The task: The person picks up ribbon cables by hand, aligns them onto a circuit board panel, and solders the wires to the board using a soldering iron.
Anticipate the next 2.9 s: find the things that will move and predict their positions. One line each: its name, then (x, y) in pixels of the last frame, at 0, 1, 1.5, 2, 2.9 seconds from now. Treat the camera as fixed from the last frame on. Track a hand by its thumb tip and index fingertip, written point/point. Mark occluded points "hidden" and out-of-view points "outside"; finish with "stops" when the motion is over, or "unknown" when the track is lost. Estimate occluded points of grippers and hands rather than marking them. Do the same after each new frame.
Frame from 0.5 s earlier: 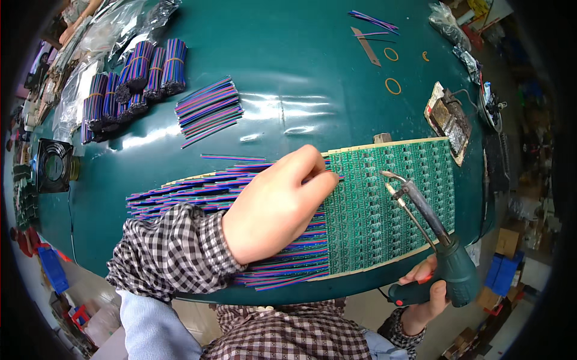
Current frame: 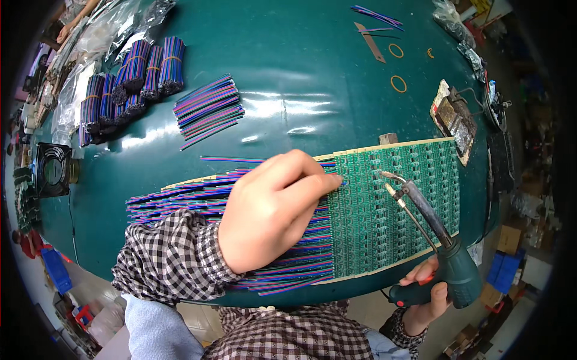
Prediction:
green soldering gun: (450, 251) (431, 256) (425, 253) stops
short multicolored ribbon cable: (343, 183) (332, 177) stops
left hand: (310, 199)/(333, 180) (311, 213)/(329, 182) unknown
right hand: (441, 286)/(432, 255) (416, 295)/(413, 263) (406, 292)/(414, 251) stops

